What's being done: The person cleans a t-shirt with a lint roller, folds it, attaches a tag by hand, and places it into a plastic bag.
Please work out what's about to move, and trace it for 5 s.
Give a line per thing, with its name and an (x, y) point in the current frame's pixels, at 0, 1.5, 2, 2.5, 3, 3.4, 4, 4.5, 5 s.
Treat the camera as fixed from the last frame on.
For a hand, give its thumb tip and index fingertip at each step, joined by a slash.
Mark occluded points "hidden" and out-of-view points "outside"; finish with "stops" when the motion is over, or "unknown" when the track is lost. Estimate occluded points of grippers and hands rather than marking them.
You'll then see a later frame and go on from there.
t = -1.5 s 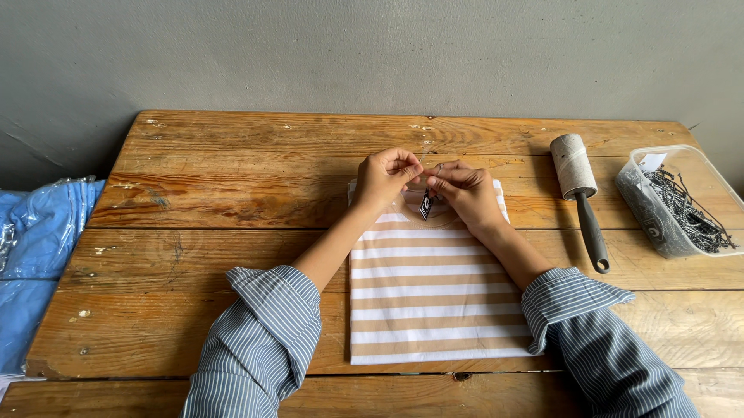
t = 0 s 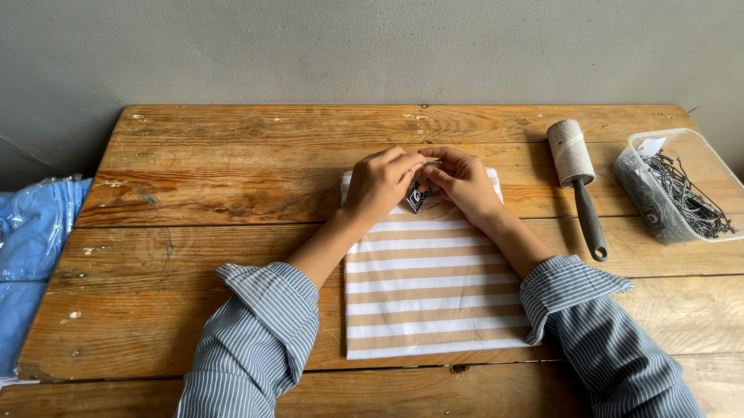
left hand: (413, 164)/(421, 162) (422, 166)/(419, 158) (420, 164)/(418, 138) (419, 165)/(418, 139) (424, 169)/(426, 152) (420, 171)/(426, 163) stops
right hand: (424, 168)/(419, 153) (429, 167)/(432, 149) (425, 166)/(424, 153) (423, 171)/(428, 155) (420, 174)/(421, 163) (427, 171)/(425, 164) (424, 173)/(425, 164) (427, 173)/(426, 165) (425, 173)/(433, 161)

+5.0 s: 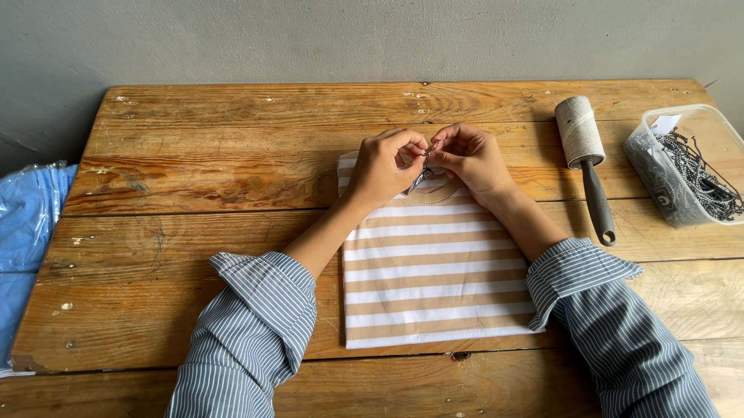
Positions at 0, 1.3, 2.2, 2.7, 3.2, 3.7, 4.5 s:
black hang tag with string: (417, 179) (418, 176) (408, 186) (408, 190) stops
left hand: (421, 158)/(425, 151) (405, 157)/(406, 154) (387, 174)/(401, 164) (384, 171)/(382, 173) (378, 172)/(374, 162) (386, 178)/(392, 173) (373, 161)/(377, 162)
right hand: (425, 157)/(434, 143) (408, 188)/(435, 162) (408, 201)/(417, 187) (412, 190)/(415, 176) (414, 189)/(411, 171) (406, 186)/(398, 176) (409, 184)/(410, 184)

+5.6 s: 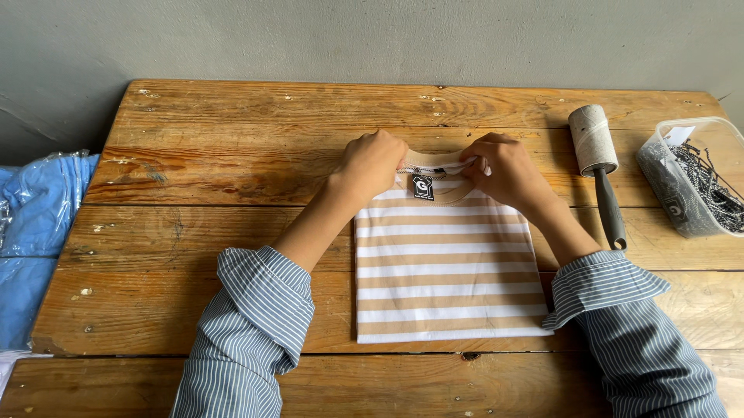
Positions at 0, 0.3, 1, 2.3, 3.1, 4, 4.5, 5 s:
clear plastic bag: hidden hidden hidden outside outside outside (374, 407) (302, 274)
left hand: (388, 169)/(394, 170) (379, 180)/(386, 155) (395, 332)/(384, 251) outside outside outside (316, 340)/(328, 303) (322, 194)/(323, 149)
right hand: (466, 171)/(461, 159) (476, 183)/(480, 136) (483, 318)/(481, 253) outside outside outside outside unknown

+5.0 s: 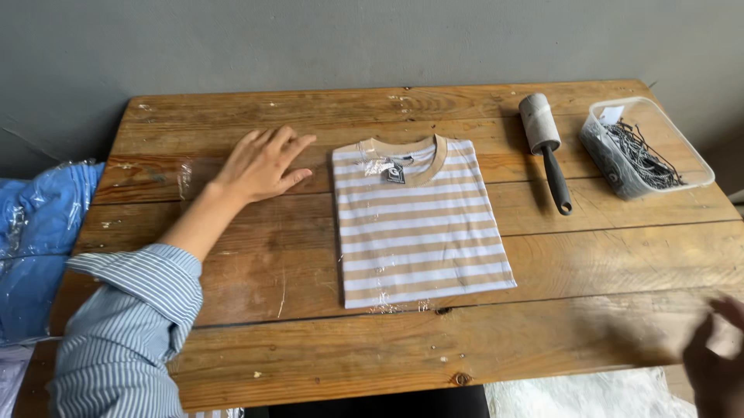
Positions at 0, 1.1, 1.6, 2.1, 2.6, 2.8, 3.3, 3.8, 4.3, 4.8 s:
beige and white striped t-shirt: (416, 221) (429, 239) (445, 250) (419, 239) (416, 269) (390, 251) (390, 240) (399, 238) (420, 223) (420, 197)
clear plastic bag: (296, 238) (221, 192) (221, 178) (244, 180) (308, 180) (347, 191) (375, 202) (374, 202) (396, 213) (409, 217)
left hand: (309, 170)/(309, 133) (321, 263)/(323, 229) (289, 215)/(300, 205) (310, 245)/(323, 172) (353, 261)/(391, 190) (386, 286)/(438, 230) (461, 323)/(514, 274) (438, 352)/(418, 283) (418, 311)/(435, 285) (444, 315)/(461, 292)

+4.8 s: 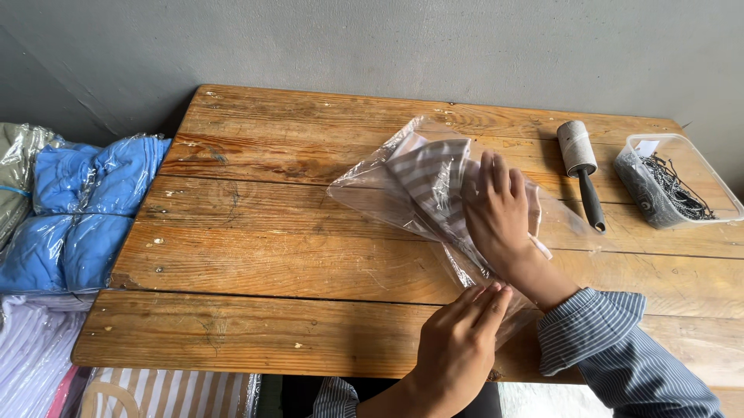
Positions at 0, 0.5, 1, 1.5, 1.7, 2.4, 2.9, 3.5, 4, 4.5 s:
beige and white striped t-shirt: (459, 207) (454, 225) (445, 222) (448, 220) (438, 215) (432, 210) (419, 207) (408, 207) stops
black hang tag with string: hidden hidden (481, 231) (486, 231) (470, 227) (457, 227) (451, 223) (449, 220) hidden hidden
clear plastic bag: (453, 221) (445, 228) (448, 228) (450, 226) (445, 224) (436, 215) (428, 213) (423, 213) (426, 220) (431, 226)
left hand: (488, 310)/(508, 289) (493, 333)/(503, 305) (491, 337)/(503, 312) (494, 338)/(504, 312) (482, 335)/(494, 306) (470, 326)/(481, 301) (473, 328)/(486, 308) (478, 329)/(488, 310) (479, 329)/(490, 309) (482, 334)/(492, 310)
right hand: (473, 201)/(471, 175) (408, 245)/(404, 224) (386, 203)/(398, 162) (391, 219)/(395, 175) (385, 194)/(388, 162) (345, 190)/(351, 162) (335, 214)/(318, 189) (332, 214)/(328, 177) (357, 195)/(354, 160) (418, 229)/(415, 189)

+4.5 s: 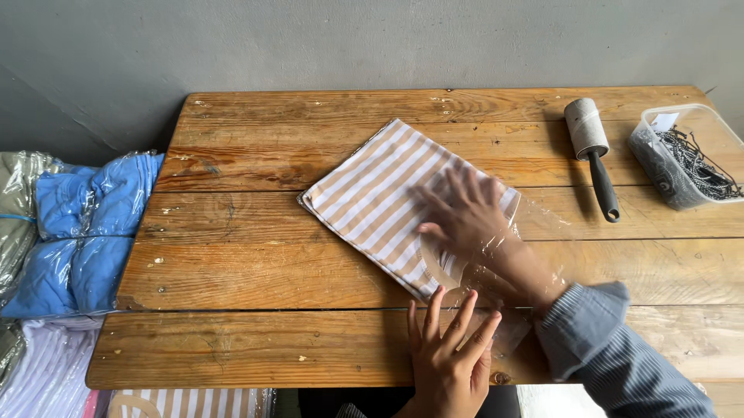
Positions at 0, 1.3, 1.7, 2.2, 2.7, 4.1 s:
beige and white striped t-shirt: (409, 209) (463, 257) (463, 265) (470, 269) (480, 108) (435, 163)
black hang tag with string: hidden (513, 251) (507, 256) (509, 254) (490, 66) hidden
clear plastic bag: (430, 226) (487, 265) (488, 272) (494, 276) (502, 88) (436, 167)
left hand: (488, 340)/(498, 315) (423, 221)/(440, 192) (519, 209)/(542, 199) (534, 226)/(534, 218) (470, 28)/outside (376, 194)/(378, 200)
right hand: (419, 229)/(414, 186) (454, 309)/(430, 262) (587, 314)/(563, 278) (696, 356)/(695, 322) (616, 70)/(651, 21) (514, 198)/(517, 197)

